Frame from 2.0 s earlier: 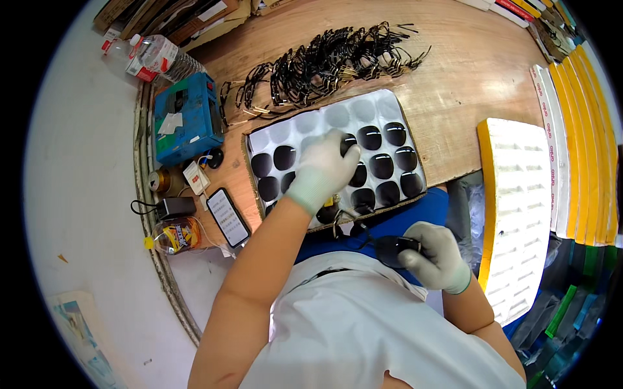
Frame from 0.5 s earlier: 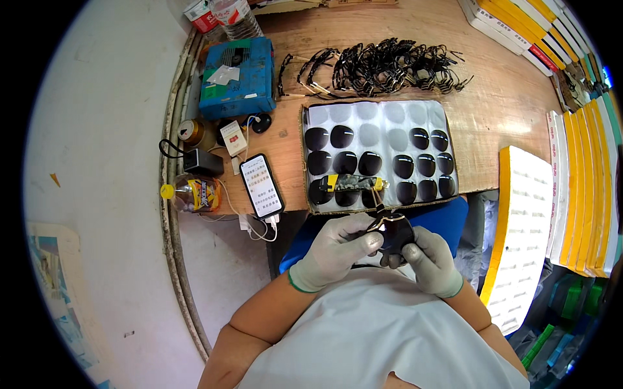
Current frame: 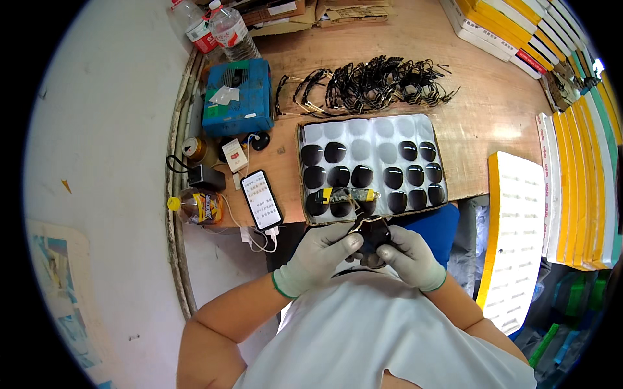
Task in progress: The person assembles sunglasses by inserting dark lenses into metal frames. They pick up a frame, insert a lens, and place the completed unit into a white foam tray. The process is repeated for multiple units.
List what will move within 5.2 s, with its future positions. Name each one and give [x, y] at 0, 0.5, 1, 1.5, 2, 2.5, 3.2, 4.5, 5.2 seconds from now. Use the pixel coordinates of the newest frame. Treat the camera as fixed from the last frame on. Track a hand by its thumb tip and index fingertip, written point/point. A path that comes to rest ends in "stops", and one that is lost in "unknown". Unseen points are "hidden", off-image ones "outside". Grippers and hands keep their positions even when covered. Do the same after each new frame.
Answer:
black and gold sunglasses frame: [370, 236] [373, 224] [391, 229] [461, 172] [464, 167] stops
black and gold sunglasses frame: [280, 94] [280, 94] [280, 94] [280, 94] [288, 106] [285, 77] [351, 230] [368, 238] [380, 228]
dark sunglass lens: [374, 234] [374, 223] [393, 228] [452, 170] [456, 162] stops
dark sunglass lens: [335, 152] [335, 152] [335, 152] [335, 152] [335, 152] [331, 153] [378, 232] [372, 239] [383, 230]
left hand: [361, 238]/[371, 237] [368, 236]/[371, 223] [379, 236]/[386, 216] [325, 92]/[304, 93] [292, 97]/[281, 96] [289, 83]/[286, 79] [343, 243]/[347, 233] [362, 253]/[366, 248] [380, 249]/[375, 218]
right hand: [380, 249]/[368, 243] [382, 241]/[378, 234] [407, 252]/[384, 240] [467, 180]/[462, 173] [358, 172]/[357, 157] [334, 165]/[344, 151] [391, 245]/[388, 220] [391, 241]/[378, 248] [388, 251]/[387, 240]

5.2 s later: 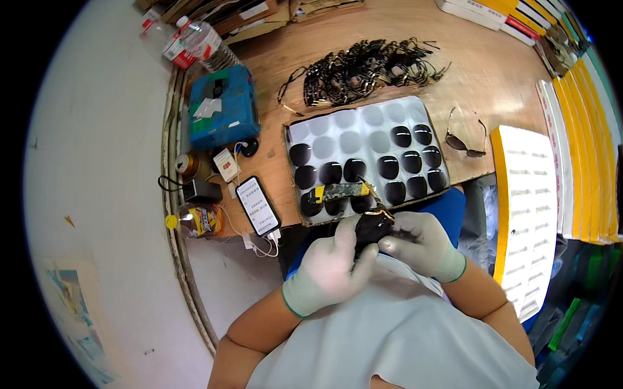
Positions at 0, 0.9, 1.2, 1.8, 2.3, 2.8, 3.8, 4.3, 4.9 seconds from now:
black and gold sunglasses frame: [370, 227] [473, 203] [447, 218] [380, 240] [369, 242] [374, 245] [382, 246] [384, 241] [460, 155]
dark sunglass lens: [372, 229] [460, 223] [447, 243] [378, 264] [375, 267] [380, 269] hidden hidden hidden
dark sunglass lens: [401, 136] [393, 136] [394, 132] [393, 238] [375, 239] [381, 241] [391, 243] [389, 239] [450, 155]
left hand: [372, 249]/[363, 217] [402, 143]/[376, 132] [401, 133]/[389, 130] [365, 239]/[370, 227] [354, 246]/[364, 234] [361, 250]/[372, 236] [381, 263]/[378, 247] [376, 260]/[371, 242] [372, 224]/[371, 207]
right hand: [381, 250]/[381, 238] [455, 238]/[461, 190] [440, 246]/[440, 222] [390, 259]/[375, 243] [385, 253]/[371, 256] [392, 252]/[383, 259] [393, 260]/[389, 254] [387, 265]/[381, 246] [464, 159]/[463, 149]

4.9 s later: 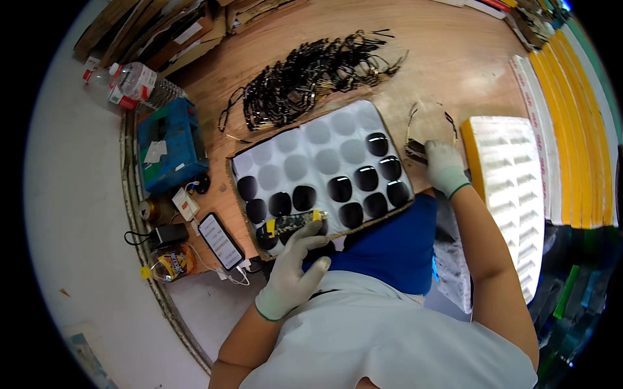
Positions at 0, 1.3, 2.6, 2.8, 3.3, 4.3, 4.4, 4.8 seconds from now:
black and gold sunglasses frame: [228, 110] [240, 268] [302, 290] [308, 293] [322, 286] [352, 279] [344, 290] [321, 318]
dark sunglass lens: [247, 187] [300, 239] [307, 290] [312, 292] [326, 285] [349, 280] [338, 293] [319, 316]
white foam tray with yellow edge: [506, 199] [506, 199] [506, 199] [506, 199] [506, 199] [505, 250] [506, 241] [506, 241]
left hand: [324, 261]/[323, 242] [255, 273]/[255, 259] [303, 304]/[305, 294] [306, 304]/[305, 288] [331, 297]/[315, 271] [350, 293]/[345, 267] [345, 301]/[338, 274] [323, 333]/[317, 307]
right hand: [432, 159]/[430, 147] [315, 243]/[307, 231] [327, 290]/[319, 284] [326, 301]/[322, 286] [337, 294]/[335, 282] [457, 247]/[476, 225] [425, 263]/[439, 229] [323, 327]/[329, 307]

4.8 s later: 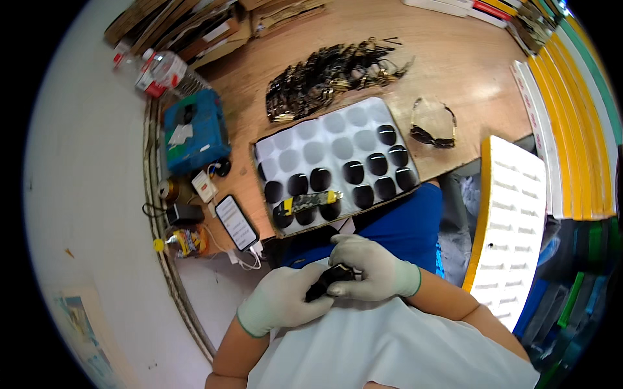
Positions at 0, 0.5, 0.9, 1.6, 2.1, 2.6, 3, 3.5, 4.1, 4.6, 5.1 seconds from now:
black and gold sunglasses frame: [432, 137] [432, 137] [432, 137] [432, 137] [432, 137] [432, 137] [432, 137] [432, 137] [432, 137] [421, 131] [422, 128]
black and gold sunglasses frame: [431, 141] [431, 141] [431, 141] [431, 141] [431, 141] [431, 141] [431, 141] [431, 141] [431, 141] [419, 135] [420, 132]
black and gold sunglasses frame: [333, 278] [413, 213] [421, 205] [342, 259] [338, 262] [343, 263] [343, 264] [342, 250] [437, 166] [418, 139] [419, 136]
dark sunglass lens: [331, 278] [421, 228] [405, 226] [355, 275] [349, 284] [350, 280] hidden hidden hidden hidden hidden
dark sunglass lens: [386, 135] [384, 133] [370, 121] [349, 256] [345, 258] [348, 260] [349, 261] [347, 246] [427, 166] [411, 136] [411, 132]
left hand: [333, 298]/[329, 272] [385, 132]/[364, 127] [373, 128]/[359, 122] [321, 261]/[324, 248] [324, 269]/[337, 250] [327, 268]/[338, 257] [331, 275]/[337, 267] [337, 266]/[334, 253] [370, 264]/[379, 243] [486, 288]/[495, 263] [461, 302]/[469, 290]
right hand: [334, 292]/[340, 272] [430, 230]/[426, 232] [408, 239]/[401, 195] [358, 275]/[348, 271] [357, 273]/[345, 274] [358, 271]/[356, 274] [355, 275]/[346, 272] [349, 266]/[350, 258] [439, 167]/[438, 142] [426, 143]/[425, 138] [417, 138]/[423, 127]

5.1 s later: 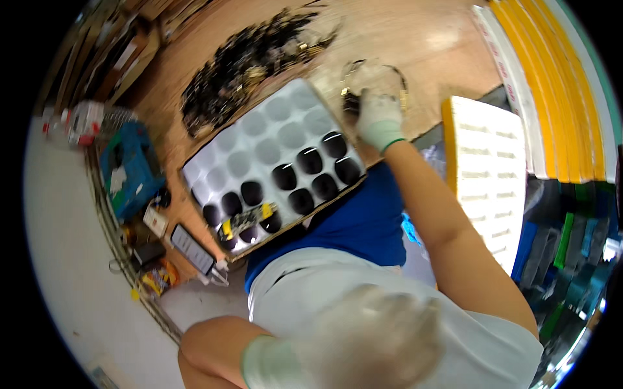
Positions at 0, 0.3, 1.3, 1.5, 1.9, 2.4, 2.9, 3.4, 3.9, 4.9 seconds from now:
black and gold sunglasses frame: [365, 100] [420, 113] [476, 117] stops
black and gold sunglasses frame: [363, 105] [418, 118] [476, 123] stops
black and gold sunglasses frame: [362, 111] [413, 125] [475, 128] stops
black and gold sunglasses frame: hidden hidden hidden [186, 132] [161, 127] [204, 255] [253, 269] [242, 273] [240, 276] [253, 281]
dark sunglass lens: [352, 107] [408, 120] hidden hidden hidden hidden hidden hidden hidden hidden
dark sunglass lens: [251, 193] [251, 193] [251, 193] [251, 193] [253, 193] [275, 241] [258, 278] [252, 281] [248, 285] [253, 287]
left hand: [409, 343]/[417, 331] [273, 275]/[281, 268] [177, 123]/[183, 122] [187, 114]/[191, 120] [156, 114]/[156, 121] [209, 269]/[207, 254] [258, 291]/[264, 270] [247, 293]/[258, 275] [247, 299]/[254, 284] [255, 303]/[262, 288]
right hand: [362, 113]/[367, 98] [421, 125]/[424, 113] [488, 162]/[490, 134] [363, 176]/[354, 155] [257, 203]/[264, 181] [294, 243]/[283, 232] [279, 274]/[275, 244] outside [286, 365]/[273, 355] [269, 280]/[272, 281]

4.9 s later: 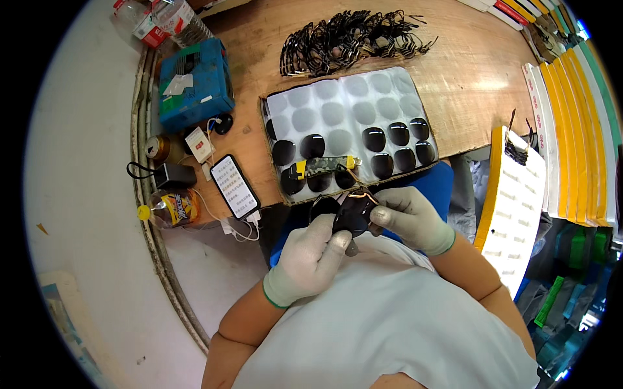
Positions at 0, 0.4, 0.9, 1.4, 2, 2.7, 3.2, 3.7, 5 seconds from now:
black and gold sunglasses frame: [346, 212] [371, 219] [360, 214] [391, 223] [438, 187] [391, 211] [387, 212] [389, 215] [454, 130]
dark sunglass lens: [354, 214] [373, 220] [366, 215] [401, 226] [438, 208] [393, 243] [389, 238] hidden hidden
dark sunglass lens: [374, 139] [374, 139] [374, 139] [374, 139] [373, 138] [399, 205] [390, 210] [391, 214] [446, 127]
left hand: [346, 235]/[348, 225] [361, 239]/[362, 233] [359, 240]/[350, 207] [389, 246]/[385, 230] [375, 138]/[355, 131] [369, 210]/[380, 197] [372, 212]/[375, 207] [378, 232]/[378, 217] [280, 62]/[278, 70]
right hand: [372, 211]/[360, 219] [385, 234]/[381, 233] [376, 230]/[370, 227] [394, 241]/[408, 204] [428, 223]/[440, 178] [400, 233]/[381, 224] [401, 226]/[386, 226] [398, 229]/[389, 227] [454, 136]/[454, 133]

